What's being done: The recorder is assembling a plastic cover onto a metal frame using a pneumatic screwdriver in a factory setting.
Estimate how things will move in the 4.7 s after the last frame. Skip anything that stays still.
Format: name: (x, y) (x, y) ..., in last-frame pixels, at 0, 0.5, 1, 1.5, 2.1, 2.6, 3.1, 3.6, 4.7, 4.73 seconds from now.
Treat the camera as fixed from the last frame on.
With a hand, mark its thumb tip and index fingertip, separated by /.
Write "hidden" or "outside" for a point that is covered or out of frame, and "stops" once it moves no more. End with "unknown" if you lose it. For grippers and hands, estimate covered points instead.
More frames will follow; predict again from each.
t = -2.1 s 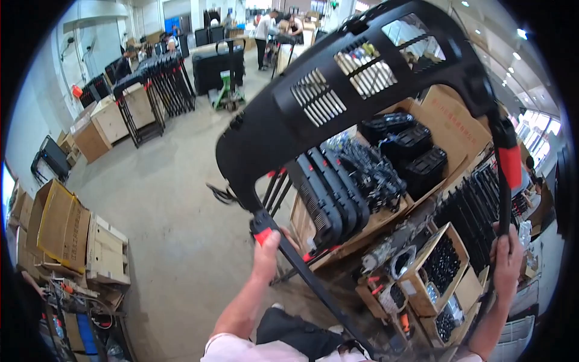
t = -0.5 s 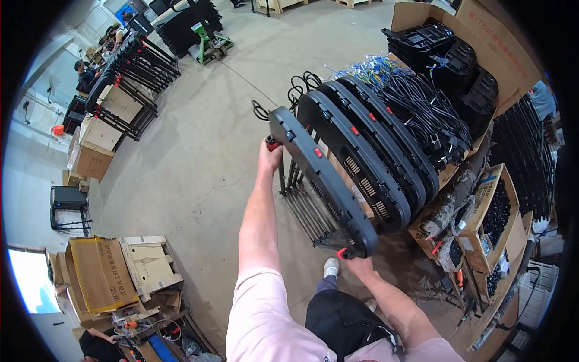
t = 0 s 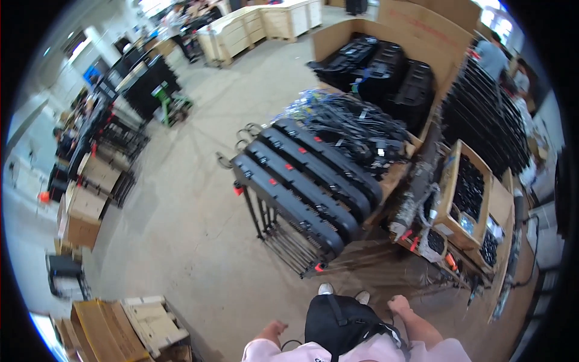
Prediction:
black metal frame with red clips: (529, 244) (529, 244) (535, 251) (529, 242) (538, 250) (502, 246) (496, 240) (486, 230) (458, 235) (459, 236)
left hand: (290, 326)/(284, 332) (322, 279)/(319, 280) (392, 263)/(390, 260) (400, 263)/(395, 256) (506, 237)/(502, 246) (455, 215)/(452, 217) (433, 214)/(431, 219) (399, 195)/(395, 200) (382, 192)/(374, 186) (382, 192)/(374, 186)
right hand: (389, 303)/(390, 302) (407, 290)/(404, 288) (525, 272)/(526, 274) (527, 261)/(521, 267) (525, 253)/(518, 260) (490, 307)/(483, 305) (493, 290)/(490, 290) (488, 284)/(486, 284) (462, 292)/(462, 291) (462, 291)/(463, 291)

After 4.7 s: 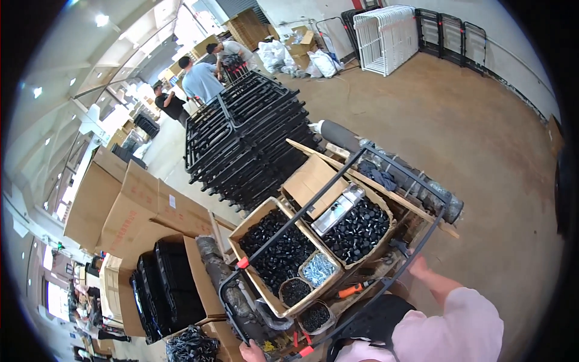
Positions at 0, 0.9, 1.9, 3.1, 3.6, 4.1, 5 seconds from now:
pneumatic screwdriver: (401, 248) (418, 257) (465, 195) (461, 193) (454, 181) (363, 126) (355, 127)
left hand: (251, 342)/(244, 345) (319, 263)/(319, 259) (466, 172)/(467, 176) (465, 181)/(464, 181) (449, 158)/(448, 166) (359, 114)/(361, 118) (351, 117)/(352, 121)
right hand: (401, 267)/(405, 257) (423, 270)/(427, 259) (463, 200)/(466, 203) (459, 207)/(461, 207) (443, 184)/(445, 187) (368, 134)/(371, 138) (360, 132)/(368, 137)

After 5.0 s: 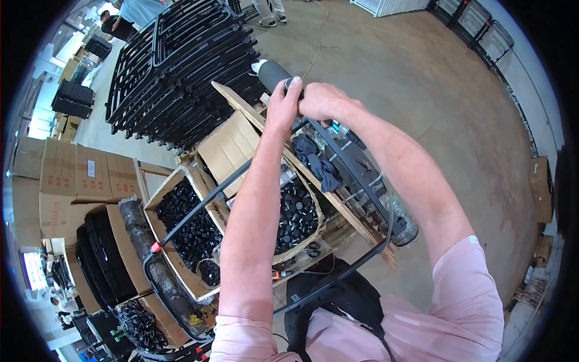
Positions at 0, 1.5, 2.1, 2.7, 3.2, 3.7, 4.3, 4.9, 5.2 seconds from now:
pneumatic screwdriver: (300, 95) (287, 151) (219, 237) (172, 282) (184, 270) (183, 268) (182, 263) stops
left hand: (297, 78)/(301, 81) (285, 134)/(289, 131) (213, 231)/(221, 224) (158, 277)/(164, 271) (183, 267)/(185, 269) (183, 266)/(186, 267) (183, 262)/(184, 265) stops
right hand: (305, 107)/(316, 116) (288, 171)/(305, 174) (216, 259)/(236, 257) (181, 293)/(175, 276) (200, 281)/(191, 271) (199, 281)/(190, 270) (199, 277)/(189, 263) (199, 275)/(189, 264) (200, 277)/(190, 268)

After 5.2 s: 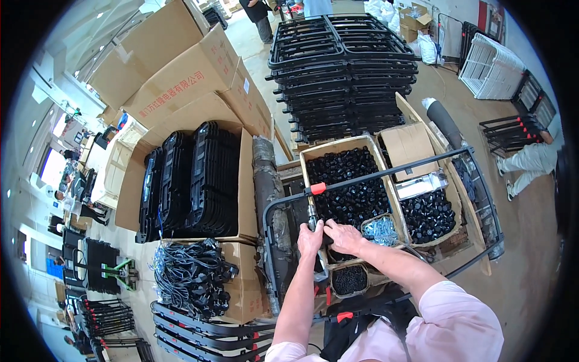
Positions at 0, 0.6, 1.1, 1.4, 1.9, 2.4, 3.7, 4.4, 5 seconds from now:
pneumatic screwdriver: (315, 222) (315, 228) (329, 227) (329, 226) (329, 223) (328, 219) (329, 233) (355, 343) (337, 336)
left hand: (321, 221)/(309, 228) (321, 227)/(308, 232) (333, 224)/(320, 230) (334, 223)/(320, 229) (333, 219)/(319, 225) unknown
right hand: (332, 246)/(328, 231) (333, 250)/(328, 236) (344, 247)/(342, 228) (344, 246)/(342, 226) (343, 243)/(341, 219) (343, 241)/(341, 216) (345, 255)/(342, 240) (370, 361)/(366, 346) (352, 349)/(349, 335)

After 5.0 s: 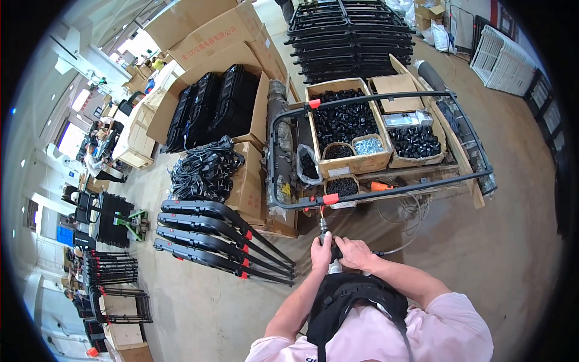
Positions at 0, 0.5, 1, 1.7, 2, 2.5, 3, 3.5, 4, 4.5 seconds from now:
pneumatic screwdriver: (327, 241) (327, 235) (326, 230) (327, 236) (336, 235) (337, 232) (337, 229) (337, 229) (339, 234) (382, 245)
left hand: (328, 233)/(328, 241) (329, 229)/(327, 237) (329, 227)/(326, 232) (329, 233)/(327, 239) (338, 233)/(336, 240) (340, 230)/(338, 238) (340, 226)/(338, 233) (340, 225)/(337, 232) (342, 232)/(340, 240) (363, 243)/(361, 246)
right hand: (341, 259)/(339, 238) (337, 258)/(339, 233) (339, 254)/(337, 240) (339, 261)/(338, 247) (346, 262)/(347, 243) (350, 258)/(352, 241) (349, 255)/(350, 230) (349, 254)/(349, 241) (352, 259)/(350, 247) (381, 264)/(386, 247)

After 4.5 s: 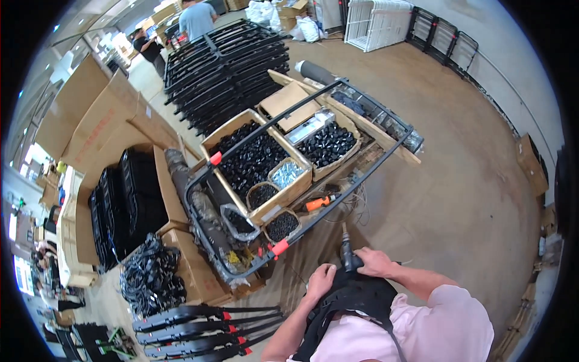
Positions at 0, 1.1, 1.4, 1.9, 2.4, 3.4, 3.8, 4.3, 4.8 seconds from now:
pneumatic screwdriver: (349, 256) (365, 178) (367, 173) (370, 164) (374, 154) stops
small black plastic cap: hidden (329, 171) (324, 148) (323, 84) (330, 86) stops
small black plastic cap: hidden hidden hidden (339, 141) (382, 139) (411, 139) stops
left hand: (331, 266)/(331, 268) (333, 174)/(329, 171) (329, 149)/(325, 147) (325, 85)/(323, 83) (332, 87)/(332, 83) stops
right hand: (358, 271)/(353, 254) (377, 181)/(373, 173) (366, 149)/(367, 150) (341, 149)/(341, 145) (385, 141)/(380, 136) (413, 144)/(411, 136) (409, 142)/(413, 139) (407, 140)/(413, 138) (408, 139)/(418, 143)

